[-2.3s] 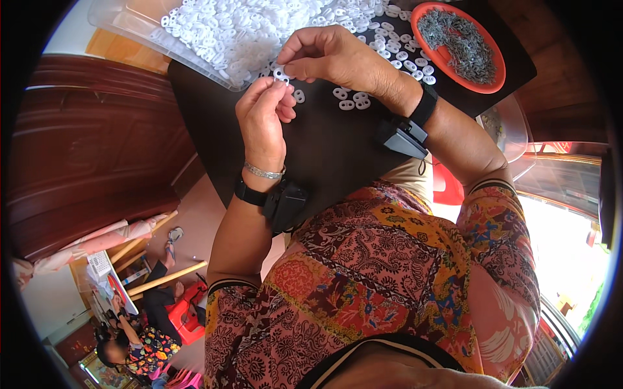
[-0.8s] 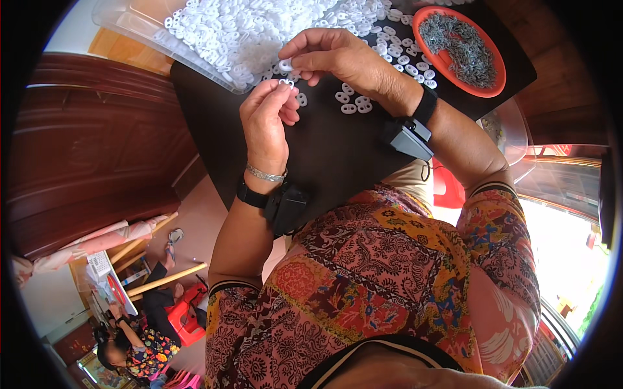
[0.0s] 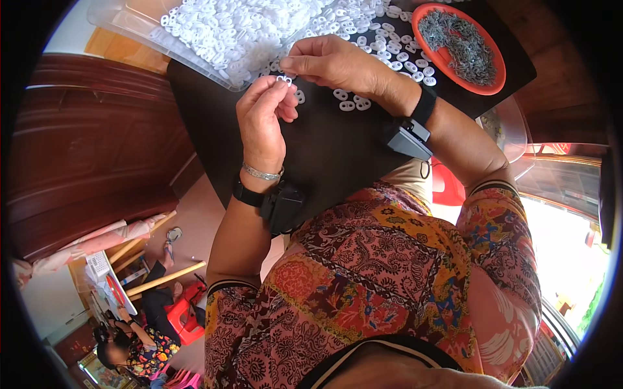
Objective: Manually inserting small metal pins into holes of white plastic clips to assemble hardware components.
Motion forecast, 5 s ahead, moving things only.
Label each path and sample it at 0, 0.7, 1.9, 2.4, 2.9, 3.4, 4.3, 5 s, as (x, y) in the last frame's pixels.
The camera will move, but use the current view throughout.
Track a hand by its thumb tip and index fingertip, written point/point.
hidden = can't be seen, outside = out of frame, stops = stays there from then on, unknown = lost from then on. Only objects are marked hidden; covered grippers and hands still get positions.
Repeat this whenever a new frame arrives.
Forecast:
white plastic clip base: (284, 81) (288, 85) (287, 81) (282, 80) (271, 77) (278, 79) (282, 81) (282, 85)
white oval two-hole clip cover: (287, 63) hidden (304, 60) (290, 65) (294, 83) (290, 66) (284, 75) (283, 76)
left hand: (278, 81)/(291, 87) (289, 88)/(298, 98) (281, 80)/(294, 91) (275, 79)/(290, 88) (264, 77)/(280, 83) (274, 80)/(286, 86) (279, 82)/(289, 89) (267, 78)/(286, 83)
right hand: (281, 64)/(287, 75) (285, 77)/(298, 84) (308, 65)/(293, 62) (295, 61)/(286, 65) (291, 78)/(286, 78) (294, 61)/(287, 60) (290, 74)/(286, 70) (291, 95)/(284, 75)

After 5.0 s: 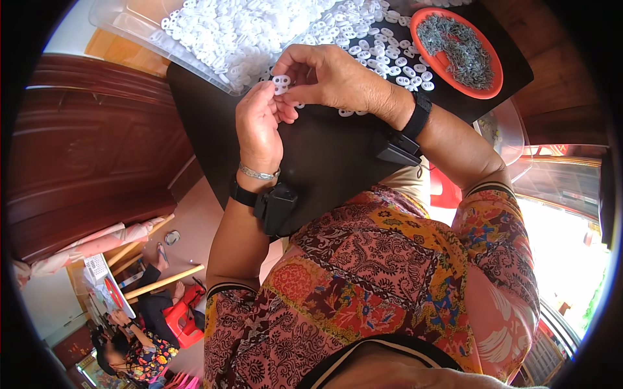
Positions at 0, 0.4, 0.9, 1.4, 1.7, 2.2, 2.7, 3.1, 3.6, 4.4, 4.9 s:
left hand: (266, 83)/(284, 87) (271, 83)/(285, 89) (270, 84)/(287, 91) (267, 85)/(282, 93) (270, 83)/(285, 91) (275, 87)/(283, 92) (272, 88)/(281, 95) (272, 88)/(283, 96) (269, 80)/(285, 92) (272, 83)/(282, 96) (273, 83)/(283, 99)
right hand: (289, 99)/(282, 79) (287, 102)/(282, 81) (286, 102)/(279, 74) (287, 97)/(272, 74) (289, 88)/(270, 67) (289, 77)/(277, 72) (286, 92)/(278, 77) (287, 100)/(281, 82) (288, 102)/(279, 81) (286, 101)/(276, 83) (286, 101)/(281, 86)

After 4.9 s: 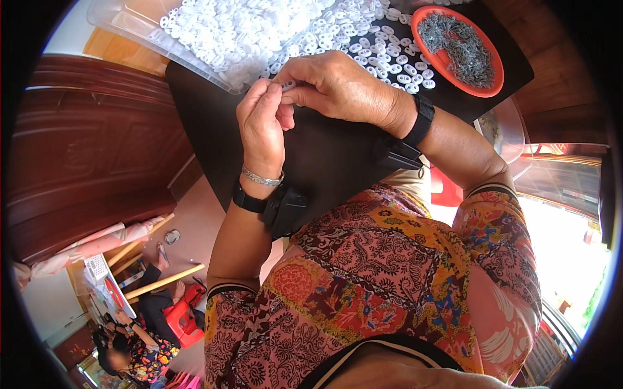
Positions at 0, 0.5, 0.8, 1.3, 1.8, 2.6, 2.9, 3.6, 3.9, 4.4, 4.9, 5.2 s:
white plastic clip base: hidden hidden hidden hidden hidden hidden hidden (284, 59) (284, 59) (287, 56) (267, 59) (273, 61)
left hand: (275, 81)/(285, 98) (273, 84)/(287, 97) (269, 83)/(285, 94) (258, 67)/(275, 82) (271, 60)/(283, 70) (283, 63)/(292, 72) (291, 58)/(297, 62) (287, 62)/(296, 67) (287, 60)/(297, 64) (287, 59)/(297, 64) (258, 59)/(268, 69) (267, 58)/(275, 71)
right hand: (288, 99)/(283, 85) (287, 98)/(284, 87) (284, 99)/(287, 90) (308, 26)/(301, 11) (329, 8)/(325, 7) (320, 62)/(314, 56) (308, 44)/(307, 40) (293, 56)/(289, 52) (293, 61)/(291, 56) (294, 60)/(293, 57) outside (436, 37)/(436, 30)

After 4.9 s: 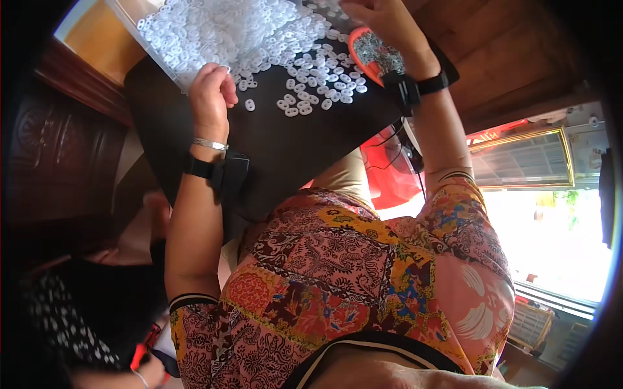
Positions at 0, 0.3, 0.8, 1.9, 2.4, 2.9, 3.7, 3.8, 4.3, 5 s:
white plastic clip base: (227, 69) (233, 71) (237, 74) (240, 72) (241, 73) (240, 75) (216, 70) stops
white oval two-hole clip cover: (250, 105) (250, 105) (250, 105) (250, 105) (250, 105) (250, 105) (250, 105) (250, 105) (246, 101) (235, 77)
left hand: (219, 69)/(226, 79) (228, 68)/(233, 80) (232, 72)/(236, 85) (237, 70)/(242, 81) (238, 71)/(243, 81) (239, 74)/(243, 84) (214, 69)/(221, 78) stops
right hand: (342, 9)/(342, 9) (369, 54)/(370, 48) (372, 52)/(375, 49) (247, 66)/(243, 68) (249, 65)/(245, 67) (245, 69)/(244, 72) (249, 61)/(245, 59) (254, 96)/(244, 85) (252, 106)/(254, 97) (238, 86)/(231, 79)

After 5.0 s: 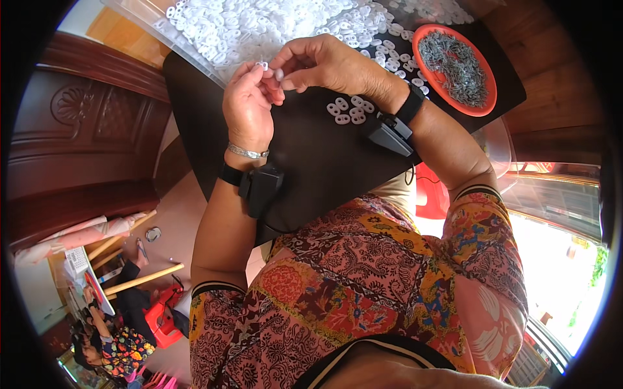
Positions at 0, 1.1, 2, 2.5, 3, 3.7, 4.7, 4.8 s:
white plastic clip base: (262, 66) (273, 68) (281, 73) stops
white oval two-hole clip cover: (278, 75) (283, 58) (285, 58) (285, 58) (285, 61) (280, 67) stops
left hand: (256, 65)/(267, 71) (267, 69)/(277, 74) (276, 71)/(285, 80) (279, 73)/(284, 79) (277, 73)/(283, 81) (278, 75)/(283, 83) (269, 66)/(281, 73) (268, 66)/(280, 73)
right hand: (283, 83)/(276, 73) (290, 59)/(282, 54) (292, 57)/(286, 53) (291, 58)/(284, 54) (293, 60)/(283, 58) (288, 68)/(280, 62) (283, 84)/(276, 64) (283, 86)/(274, 64)

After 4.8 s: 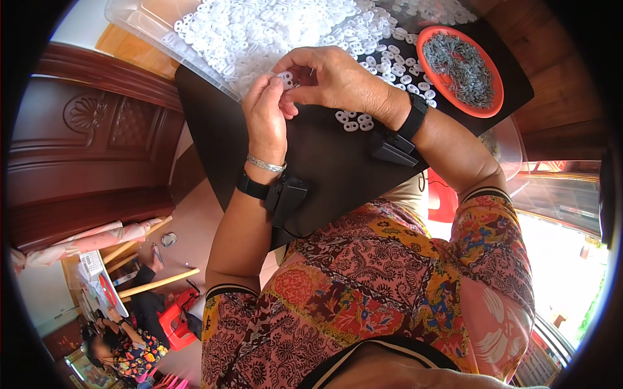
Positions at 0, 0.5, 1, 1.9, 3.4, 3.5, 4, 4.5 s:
left hand: (276, 76)/(288, 83) (274, 77)/(287, 87) (278, 80)/(291, 92) (278, 76)/(287, 91) (291, 73)/(300, 85) (294, 75)/(303, 85) (316, 85)/(319, 91) (307, 85)/(312, 92)
right hand: (291, 95)/(282, 74) (291, 94)/(282, 75) (291, 93)/(285, 82) (310, 44)/(317, 35) (337, 44)/(341, 42) (328, 43)/(331, 48) (316, 73)/(316, 75) (311, 82)/(307, 78)

